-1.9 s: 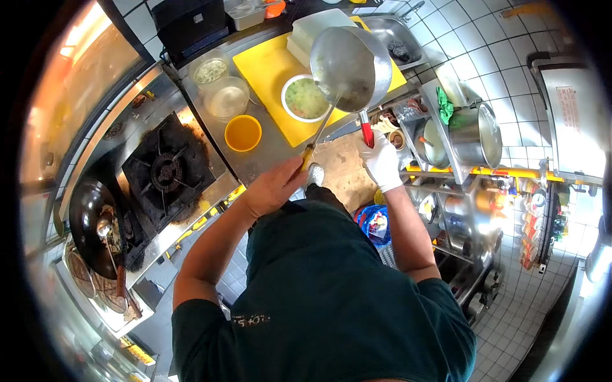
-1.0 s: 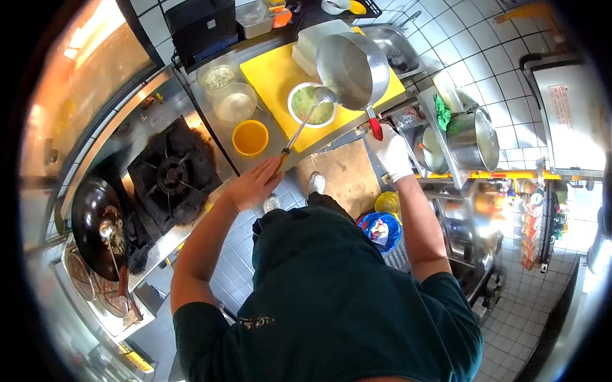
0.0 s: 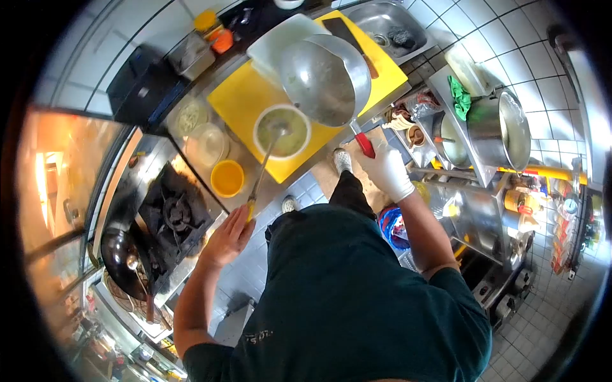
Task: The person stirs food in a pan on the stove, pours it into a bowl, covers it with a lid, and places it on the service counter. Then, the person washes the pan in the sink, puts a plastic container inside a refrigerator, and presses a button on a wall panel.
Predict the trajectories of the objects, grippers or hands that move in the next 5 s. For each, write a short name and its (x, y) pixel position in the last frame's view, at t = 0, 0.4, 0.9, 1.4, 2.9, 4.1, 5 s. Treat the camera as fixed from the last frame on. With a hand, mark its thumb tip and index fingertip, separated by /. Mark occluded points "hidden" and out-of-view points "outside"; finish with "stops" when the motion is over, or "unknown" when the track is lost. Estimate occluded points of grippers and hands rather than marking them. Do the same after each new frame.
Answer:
steel saucepan with red handle: (325, 81) (415, 22) (385, 30) (380, 27) stops
ladle with yellow handle: (265, 166) (329, 96) (397, 37) stops
round red lid: hidden (319, 95) (319, 95) (325, 97) (280, 134) (280, 134) (273, 134)
left hand: (251, 227)/(253, 217) (426, 90)/(415, 61) (361, 116)/(356, 104) (329, 115)/(326, 111) (281, 157)/(282, 154) (281, 154)/(274, 154) (266, 158)/(264, 156)
right hand: (359, 152)/(369, 152) (423, 76)/(424, 81) (399, 48)/(396, 49) (411, 60)/(416, 52) (318, 100)/(321, 109) (285, 105)/(296, 115) (271, 103)/(284, 109)

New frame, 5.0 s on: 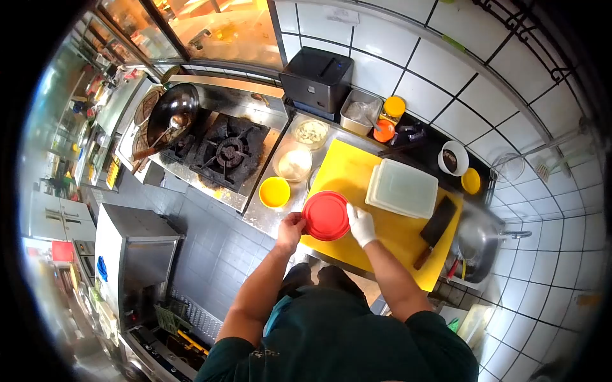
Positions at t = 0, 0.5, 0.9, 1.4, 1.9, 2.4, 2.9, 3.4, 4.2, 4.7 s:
white soup bowl: (326, 216) (322, 217) (225, 229) (133, 247) (97, 216) (90, 173) (94, 146) (97, 139) (103, 127) (110, 105)
round red lid: (326, 216) (322, 217) (226, 229) (133, 247) (96, 215) (89, 172) (93, 145) (96, 138) (101, 126) (109, 104)
left hand: (304, 220)/(306, 217) (304, 230)/(303, 222) (207, 242)/(203, 235) (123, 256)/(121, 252) (95, 223)/(94, 220) (83, 176)/(84, 172) (90, 151)/(90, 150) (91, 147)/(92, 146) (97, 133)/(98, 132) (105, 112)/(106, 112)
right hand: (349, 205)/(350, 216) (342, 202)/(344, 211) (245, 217)/(247, 223) (130, 229)/(135, 229) (90, 202)/(100, 204) (89, 160)/(95, 161) (93, 140)/(97, 144) (97, 131)/(101, 133) (103, 123)/(105, 124) (108, 102)/(112, 102)

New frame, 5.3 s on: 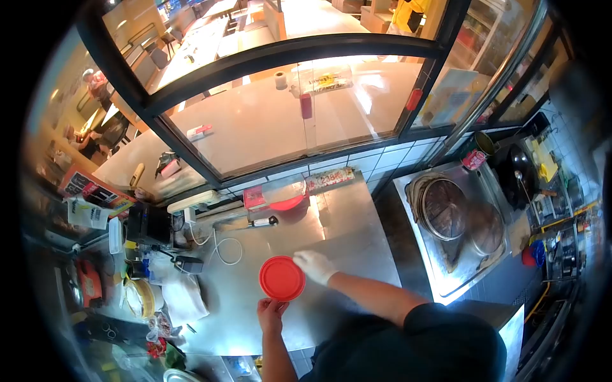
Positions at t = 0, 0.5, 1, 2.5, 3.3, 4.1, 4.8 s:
white soup bowl: (282, 279) (287, 276) (326, 259) (336, 123) (336, 123) (336, 123) hidden
round red lid: (282, 278) (287, 276) (326, 259) (336, 113) stops
sliding glass pane with red handle: (359, 102) (359, 102) (312, 109) (345, 100) (369, 104) (369, 104) hidden
left hand: (275, 299)/(272, 298) (283, 294)/(281, 289) (318, 276)/(317, 269) (329, 294)/(317, 281) (320, 341)/(312, 327) (449, 337)/(460, 324) (503, 303)/(511, 296)
right hand: (298, 255)/(298, 251) (408, 103)/(418, 98) (358, 115)/(366, 105) (396, 105)/(396, 102) (422, 302)/(429, 281) outside (506, 340)/(506, 340)

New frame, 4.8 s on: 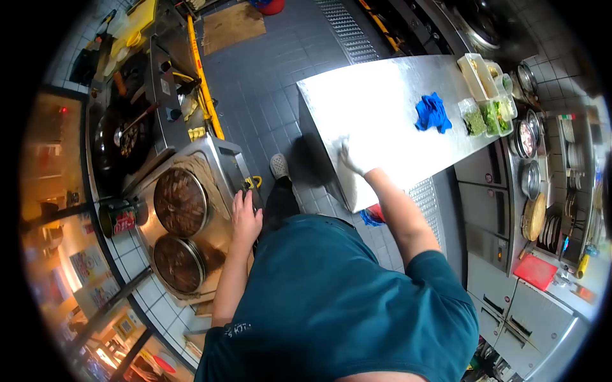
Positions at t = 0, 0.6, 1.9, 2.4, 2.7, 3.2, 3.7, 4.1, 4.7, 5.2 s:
steel wool scrubber: hidden hidden hidden outside outside outside outside outside (136, 9) (134, 7)
left hand: (260, 210)/(250, 191) (209, 70)/(206, 58) (147, 0)/(142, 2) (145, 5)/(139, 10) (123, 13)/(129, 19) (128, 5)/(131, 7) outside/(140, 3) (138, 1)/(139, 2) outside outside/(133, 1)
right hand: (347, 146)/(349, 140) (313, 59)/(320, 44) outside outside outside outside/(133, 1) outside outside/(135, 0) (134, 8)/(134, 9) (131, 6)/(132, 8)

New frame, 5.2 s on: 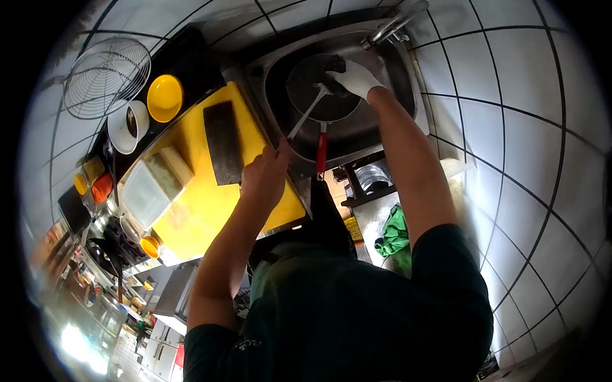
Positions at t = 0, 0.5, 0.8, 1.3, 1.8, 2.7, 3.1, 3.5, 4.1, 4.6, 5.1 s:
steel saucepan with red handle: (322, 89) (326, 90) (326, 91) (328, 92) (336, 97) (335, 94) (336, 93) (333, 95) (335, 94) (332, 99) (324, 79)
ladle with yellow handle: (304, 117) (307, 138) (308, 134) (301, 125) (299, 117) (307, 93) (307, 91) (303, 94) (307, 91) (299, 112) (279, 101)
steel wool scrubber: (334, 76) (339, 95) (314, 106) (326, 63) (340, 120) (332, 114) (333, 76) (317, 85) (327, 102) (384, 87) (319, 127)
left hand: (278, 164)/(279, 143) (321, 148)/(311, 146) (324, 141)/(317, 142) (317, 138)/(315, 157) (316, 144)/(306, 153) (310, 130)/(296, 139) (309, 130)/(295, 141) (306, 131)/(293, 142) (307, 129)/(293, 137) (314, 154)/(304, 157) (298, 158)/(291, 156)
right hand: (327, 77)/(330, 69) (335, 111)/(330, 96) (306, 97)/(311, 89) (329, 63)/(327, 67) (332, 116)/(335, 114) (326, 113)/(322, 104) (321, 80)/(329, 67) (315, 91)/(307, 84) (319, 95)/(314, 94) (392, 76)/(395, 75) (330, 113)/(317, 104)

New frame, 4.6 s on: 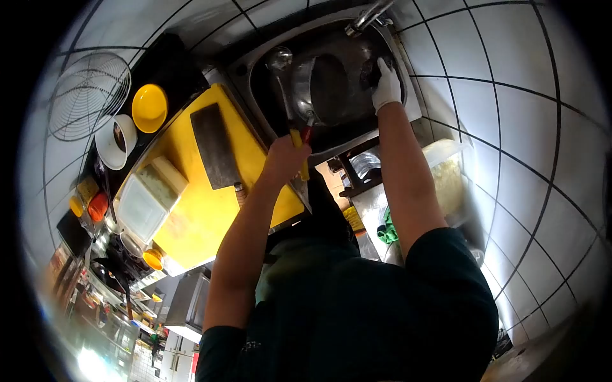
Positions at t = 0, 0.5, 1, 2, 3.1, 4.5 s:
steel saucepan with red handle: (319, 90) (310, 71) (316, 91) (282, 72) (293, 90) (318, 88)
ladle with yellow handle: (287, 107) (265, 97) (257, 100) (234, 96) (249, 117) (281, 94)
steel wool scrubber: (371, 74) (309, 120) (356, 89) (344, 110) (361, 68) (341, 66)
left hand: (307, 147)/(297, 151) (292, 154)/(283, 152) (268, 165)/(263, 160) (262, 159)/(253, 158) (272, 182)/(263, 176) (291, 150)/(284, 149)
right hand: (379, 61)/(381, 60) (319, 105)/(304, 96) (352, 66)/(339, 68) (336, 124)/(336, 121) (357, 82)/(359, 71) (331, 61)/(328, 46)

